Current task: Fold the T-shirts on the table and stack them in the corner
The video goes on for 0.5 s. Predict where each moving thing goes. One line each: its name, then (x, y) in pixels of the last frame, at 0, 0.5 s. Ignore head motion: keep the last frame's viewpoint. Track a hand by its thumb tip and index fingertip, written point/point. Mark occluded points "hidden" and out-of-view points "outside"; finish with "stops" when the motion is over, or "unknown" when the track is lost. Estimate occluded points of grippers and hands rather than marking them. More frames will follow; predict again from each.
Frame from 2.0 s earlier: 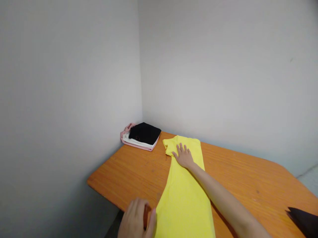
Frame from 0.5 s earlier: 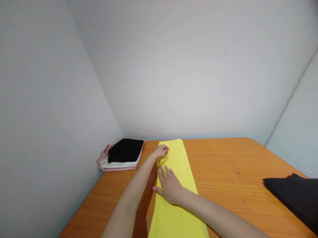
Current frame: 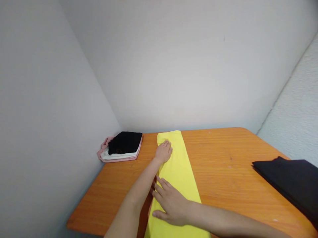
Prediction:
left hand: (172, 149)/(172, 143) (170, 163)/(165, 154)
right hand: (153, 216)/(150, 192) (162, 145)/(160, 139)

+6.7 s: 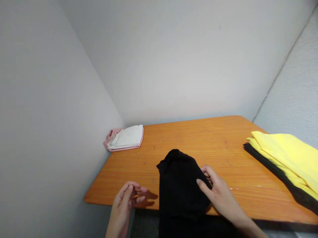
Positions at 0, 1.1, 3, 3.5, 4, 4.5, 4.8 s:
black T-shirt with heart print: (183, 188) (207, 179) (189, 170) (173, 174) (173, 174) (173, 176) (173, 173)
left hand: (138, 185)/(144, 191) (114, 132)/(113, 125) (218, 210)/(214, 202) (147, 195)/(149, 194) (152, 194)/(154, 198) (143, 182)/(143, 190) (145, 148)/(141, 152)

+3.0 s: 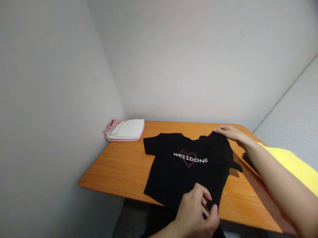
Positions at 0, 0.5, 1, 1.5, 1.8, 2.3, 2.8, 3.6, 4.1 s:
black T-shirt with heart print: (188, 169) (171, 172) (172, 171) (171, 174) (171, 170) (171, 168) (172, 170) (176, 179) (179, 175)
left hand: (213, 211)/(209, 203) (143, 188)/(144, 188) (147, 187)/(149, 192) (141, 175)/(139, 183) (145, 143)/(140, 146) (150, 137)/(147, 139) (172, 147)/(174, 146) (154, 205)/(171, 194) (164, 167)/(159, 168)

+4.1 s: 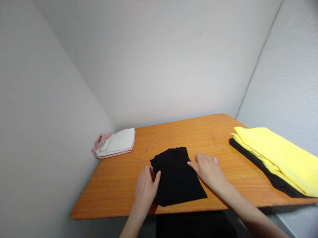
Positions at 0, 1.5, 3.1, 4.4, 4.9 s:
black T-shirt with heart print: (176, 177) (288, 163) (269, 154) stops
white T-shirt: (117, 143) (117, 143) (168, 184) (181, 204) (188, 150)
left hand: (159, 173)/(155, 175) outside (145, 177)/(144, 185) (124, 206)/(127, 197) (46, 174)/(51, 160)

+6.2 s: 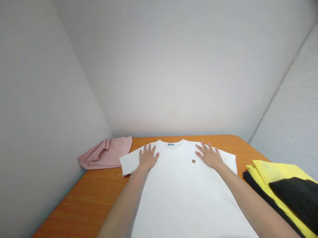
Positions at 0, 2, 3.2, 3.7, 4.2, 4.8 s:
white T-shirt: (181, 188) hidden (155, 218) (158, 208) (173, 202) (172, 189)

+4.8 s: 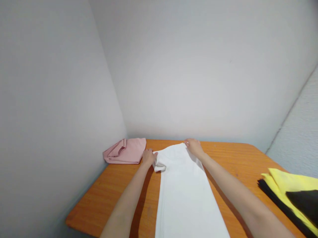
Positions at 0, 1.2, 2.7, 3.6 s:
white T-shirt: (185, 188) (183, 190) (190, 205) (187, 212)
left hand: (156, 153)/(153, 153) (155, 150)/(152, 150) (164, 189)/(161, 195) outside
right hand: (185, 143)/(185, 142) (168, 166)/(173, 157) (192, 171)/(189, 161) outside/(198, 202)

